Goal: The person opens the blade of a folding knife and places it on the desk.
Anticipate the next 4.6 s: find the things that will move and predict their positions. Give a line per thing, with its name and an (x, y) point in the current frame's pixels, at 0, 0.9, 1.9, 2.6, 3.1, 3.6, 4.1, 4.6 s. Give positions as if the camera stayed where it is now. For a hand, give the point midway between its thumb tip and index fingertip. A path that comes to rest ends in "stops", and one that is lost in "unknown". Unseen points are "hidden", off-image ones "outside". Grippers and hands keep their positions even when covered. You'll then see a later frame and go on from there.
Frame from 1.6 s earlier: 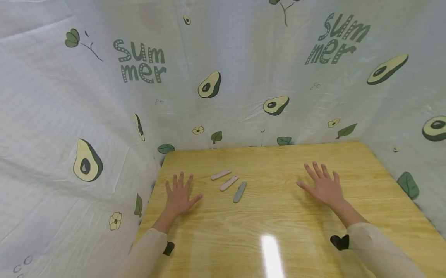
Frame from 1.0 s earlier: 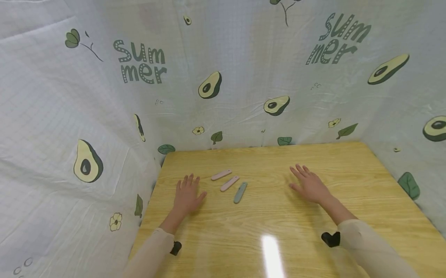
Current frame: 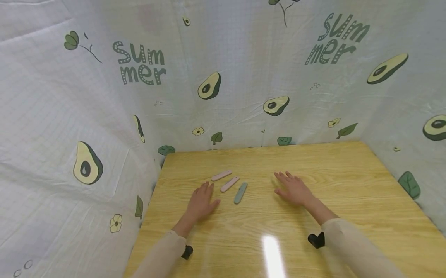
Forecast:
left hand: (217, 195) (234, 198) (238, 198) (236, 200) (237, 203) (238, 204) (240, 202) (244, 200)
right hand: (278, 184) (256, 193) (246, 195) (251, 195) (252, 201) (253, 203) (251, 201) (252, 199)

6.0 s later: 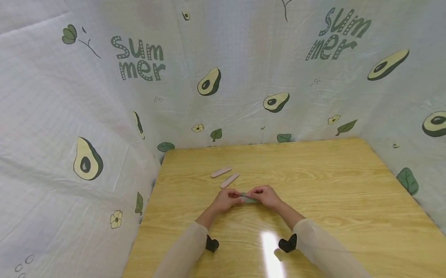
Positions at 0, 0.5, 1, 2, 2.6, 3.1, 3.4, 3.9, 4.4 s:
green folding knife: (247, 198) (249, 199) (253, 201) (251, 199) (249, 191) (248, 185) stops
left hand: (245, 201) (245, 201) (246, 202) (236, 197) (234, 190) (233, 186) (232, 185) (235, 187) (237, 183)
right hand: (250, 197) (246, 196) (249, 193) (269, 189) (272, 187) (273, 184) (272, 184) (275, 184) (274, 181)

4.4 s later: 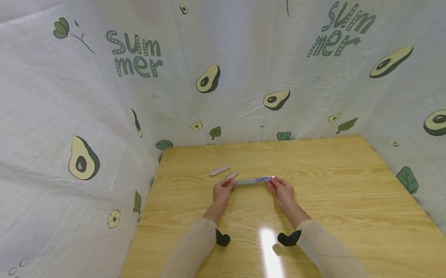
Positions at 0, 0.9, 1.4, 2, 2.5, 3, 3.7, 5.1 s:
green folding knife: (250, 181) (250, 178) (250, 180) (250, 182) (248, 183) (241, 183) stops
left hand: (236, 181) (235, 180) (235, 180) (233, 181) (228, 182) (218, 182) (214, 180) (215, 177)
right hand: (274, 180) (275, 179) (276, 179) (276, 180) (276, 179) (257, 177) (240, 173) (238, 170)

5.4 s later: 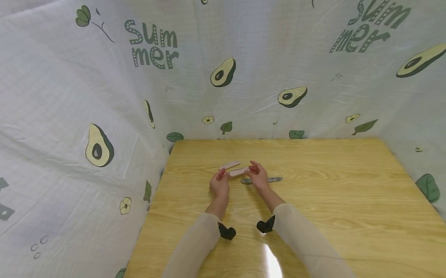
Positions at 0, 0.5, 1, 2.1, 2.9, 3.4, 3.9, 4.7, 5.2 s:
pink folding knife: (239, 172) (242, 172) (247, 174) (258, 186) (258, 190) (260, 193) (263, 196) (265, 202) (263, 200)
left hand: (227, 172) (232, 172) (237, 173) (251, 184) (256, 191) (256, 193) (256, 195) (254, 199) (252, 197)
right hand: (250, 167) (257, 168) (257, 171) (262, 187) (259, 190) (260, 190) (263, 185) (266, 189) (273, 187)

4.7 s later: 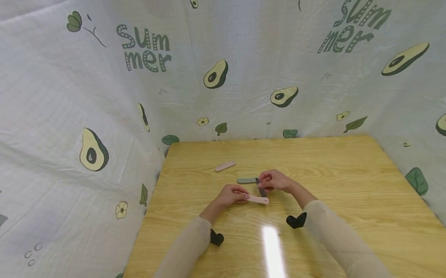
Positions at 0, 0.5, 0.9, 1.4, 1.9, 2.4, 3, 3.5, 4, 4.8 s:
pink folding knife: (261, 200) (259, 198) (257, 193) (254, 186) stops
left hand: (250, 198) (248, 196) (245, 193) (242, 187) (242, 184) (241, 186) (242, 185) (238, 183) stops
right hand: (261, 187) (268, 185) (274, 182) (275, 181) (276, 182) (277, 182) (284, 183) stops

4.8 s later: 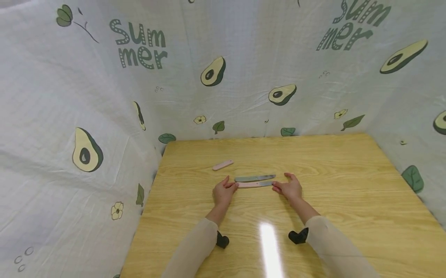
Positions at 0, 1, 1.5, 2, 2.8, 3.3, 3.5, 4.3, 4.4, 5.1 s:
pink folding knife: (223, 165) (223, 165) (223, 165) (221, 166) (223, 169) (229, 170) (231, 170) (243, 177) (244, 179) (255, 185)
left hand: (234, 181) (211, 171) (212, 171) (212, 171) (214, 173) (219, 172) (221, 172) (234, 176) (237, 178) (248, 186)
right hand: (283, 179) (246, 160) (236, 161) (234, 161) (237, 160) (244, 161) (245, 164) (252, 172) (254, 174) (261, 186)

